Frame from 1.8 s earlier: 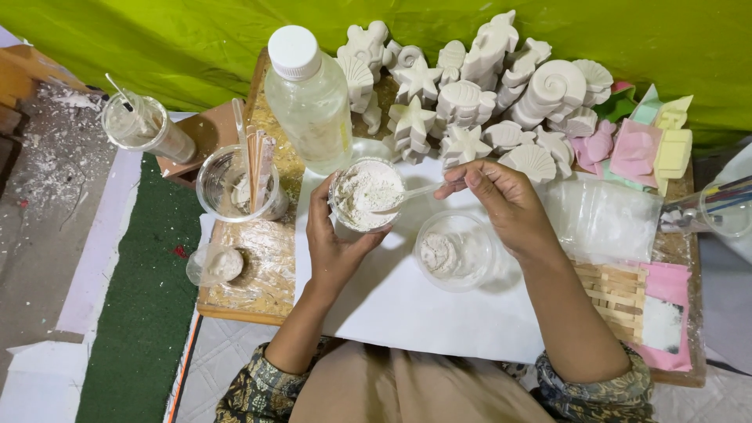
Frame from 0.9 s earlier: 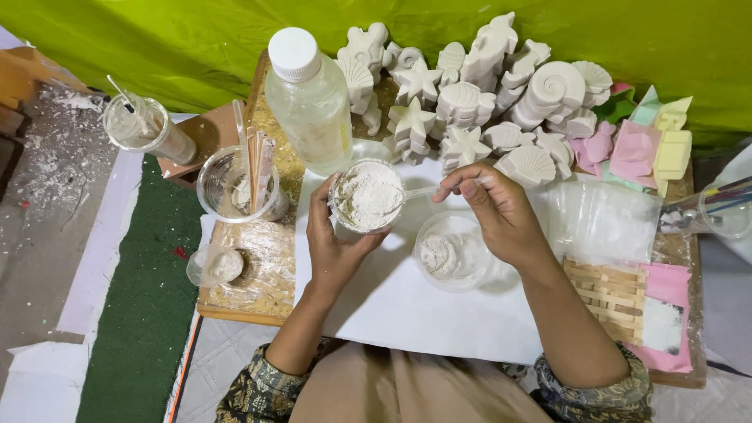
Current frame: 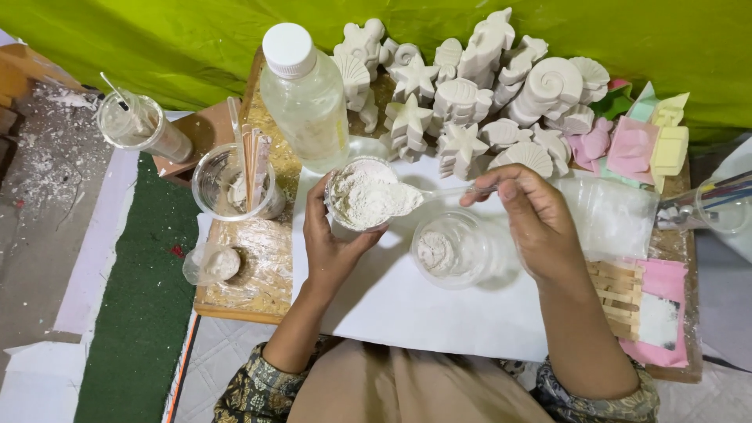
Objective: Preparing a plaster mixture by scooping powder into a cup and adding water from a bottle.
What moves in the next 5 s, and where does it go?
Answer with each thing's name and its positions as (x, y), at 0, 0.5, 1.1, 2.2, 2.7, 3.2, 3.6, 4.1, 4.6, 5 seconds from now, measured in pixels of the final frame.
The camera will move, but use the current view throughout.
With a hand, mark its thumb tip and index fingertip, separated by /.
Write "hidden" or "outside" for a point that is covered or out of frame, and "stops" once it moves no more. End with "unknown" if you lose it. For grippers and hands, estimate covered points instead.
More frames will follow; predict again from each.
plastic cup full of plaster powder: (361, 196) (361, 197) (361, 196) (362, 196) (362, 197) (363, 197) (362, 197) (363, 198) (353, 200) (329, 212)
clear plastic spoon: (435, 193) (498, 238) (482, 250) (476, 261) (478, 260) (485, 248) (532, 236) (410, 178) (391, 186) (346, 214)
left hand: (386, 227)/(330, 174) (381, 227)/(330, 176) (379, 227)/(329, 176) (380, 226)/(331, 175) (381, 226)/(330, 177) (380, 226)/(331, 176) (381, 228)/(331, 176) (393, 225)/(335, 168) (383, 227)/(322, 172) (362, 239)/(297, 186)
right hand: (507, 185)/(477, 185) (582, 239)/(551, 240) (529, 260)/(504, 275) (504, 263)/(487, 255) (502, 262)/(486, 257) (513, 245)/(501, 242) (559, 228)/(545, 226) (446, 166)/(441, 159) (417, 167)/(412, 165) (360, 190)/(361, 198)

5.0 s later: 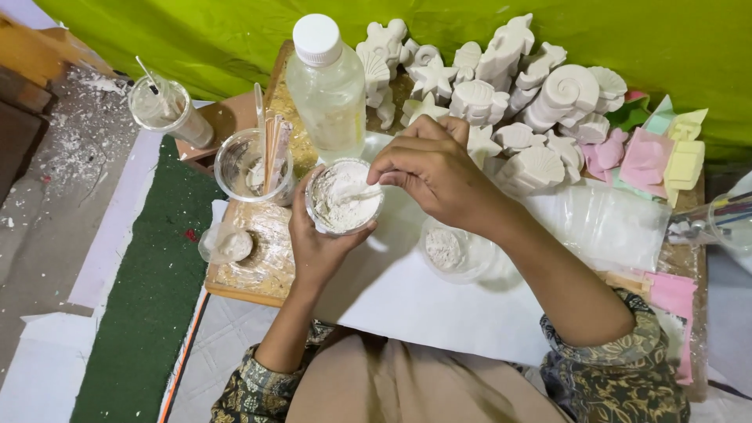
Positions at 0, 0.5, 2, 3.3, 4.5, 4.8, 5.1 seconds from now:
plastic cup full of plaster powder: (344, 197) (293, 225) (272, 242) stops
clear plastic spoon: (364, 190) (313, 207) (289, 239) (289, 228) stops
left hand: (373, 227)/(315, 170) (334, 245)/(261, 199) (310, 270)/(243, 223) (231, 180)/(235, 157) (262, 150)/(268, 144) (267, 142)/(273, 127) (275, 143)/(275, 131)
right hand: (377, 173)/(377, 182) (380, 154)/(369, 120) (311, 130)/(309, 140) (281, 105)/(307, 125) (268, 127)/(275, 130) (270, 101)/(285, 119) (295, 94)/(293, 111)

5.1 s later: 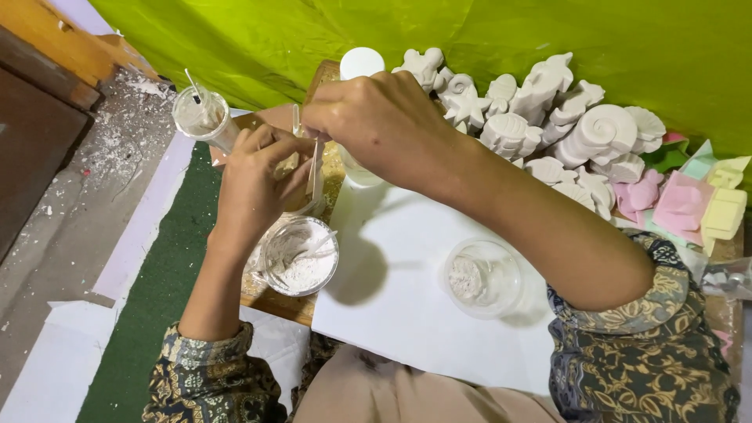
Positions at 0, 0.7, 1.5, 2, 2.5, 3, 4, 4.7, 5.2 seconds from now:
bunch of wooden craft sticks: (313, 168) (294, 168) (294, 172) (288, 160) (267, 146) (268, 153) (276, 162) (277, 162) (271, 157)
left hand: (310, 162)/(311, 151) (288, 136)/(286, 133) (289, 163)/(299, 143) (293, 160)/(295, 152) (261, 150)/(262, 151) (265, 155)/(265, 159) (280, 155)/(274, 157) (279, 160)/(277, 156) (275, 152)/(264, 126)
right hand: (336, 119)/(334, 136) (285, 112)/(287, 116) (297, 140)/(296, 132) (286, 131)/(281, 118) (315, 145)/(310, 152) (324, 142)/(318, 154) (293, 126)/(312, 146) (279, 126)/(288, 133) (291, 121)/(306, 143)

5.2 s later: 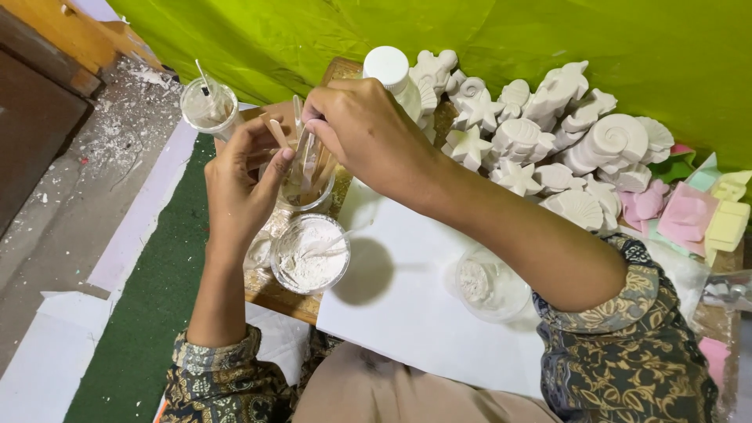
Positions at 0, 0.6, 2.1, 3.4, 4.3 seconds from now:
plaster-stained stirring stick: (303, 155) (305, 150) (303, 147) (522, 275) (515, 277)
bunch of wooden craft sticks: (286, 153) (296, 163) (305, 164) stops
left hand: (292, 148)/(281, 121) (310, 162)/(305, 152) (307, 162)/(321, 155) (404, 313)/(410, 308) (438, 195)/(368, 157)
right hand: (311, 118)/(326, 140) (307, 116)/(299, 118) (306, 132)/(305, 125) (552, 263)/(547, 267) (545, 268)/(541, 242)

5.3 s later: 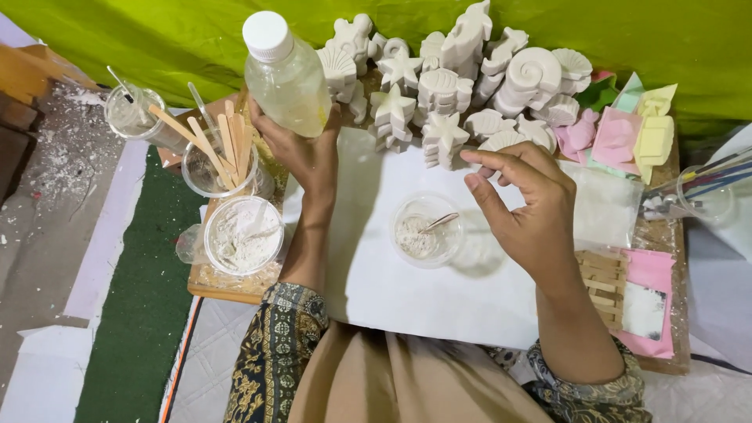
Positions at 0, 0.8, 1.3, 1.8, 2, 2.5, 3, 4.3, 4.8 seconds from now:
clear mixing cup with a little powder: (427, 230) (427, 230) (427, 230) (427, 230) (427, 230) (435, 231) (442, 187) (454, 172) (454, 172)
clear water bottle with white cap: (287, 80) (320, 101) (362, 125) (517, 116) (566, 108) (682, 148) (663, 220) (515, 249) (500, 260)
plaster-stained stirring stick: (439, 222) (439, 222) (439, 222) (439, 222) (439, 222) (445, 221) (447, 180) hidden (456, 167)
left hand: (343, 105)/(252, 90) (371, 128)/(276, 100) (430, 179)/(319, 121) (524, 227)/(441, 89) (500, 255)/(449, 97) (428, 274)/(450, 179) (441, 231)/(443, 134) (468, 214)/(496, 161) (489, 235)/(514, 207)
right hand: (469, 172)/(467, 154) (477, 146)/(493, 101) (391, 171)/(457, 50) (467, 195)/(571, 85) (482, 175)/(618, 92) (560, 212)/(700, 157) (564, 263)/(679, 222) (495, 303)/(536, 222) (481, 305)/(515, 234)

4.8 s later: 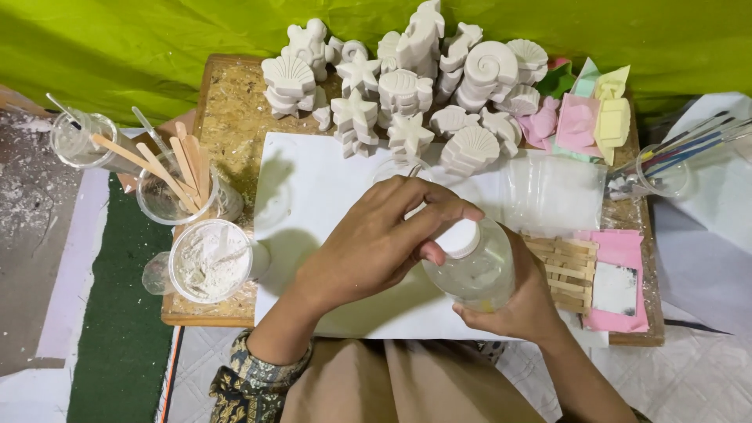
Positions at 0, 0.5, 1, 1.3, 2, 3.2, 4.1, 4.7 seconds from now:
plastic cup full of plaster powder: (214, 260) (214, 260) (214, 260) (214, 260) (214, 260) (214, 260) (216, 262) (241, 269)
clear plastic spoon: (228, 256) (228, 256) (228, 256) (228, 256) (228, 256) (228, 256) (230, 252) (258, 257)
clear mixing cup with a little powder: (403, 179) (403, 179) (406, 189) (404, 198) (397, 196) stops
clear water bottle with white cap: (469, 261) (493, 247) (505, 247) (507, 243) (476, 262) (493, 239) (518, 246) (511, 251)
plaster-stained stirring stick: (412, 173) (412, 173) (397, 178) (393, 185) stops
left hand: (450, 242)/(472, 212) (411, 243)/(396, 136) (415, 226)/(396, 146) (425, 228)/(381, 159) (444, 268)/(478, 221) (355, 204)/(347, 192) (257, 264)/(136, 248) (286, 282)/(157, 253)
right hand: (457, 305)/(484, 231) (464, 295)/(511, 225) (474, 295)/(515, 233) (476, 287)/(511, 232) (459, 306)/(487, 224) (458, 275)/(508, 213) (467, 272)/(511, 220) (550, 334)/(630, 282)

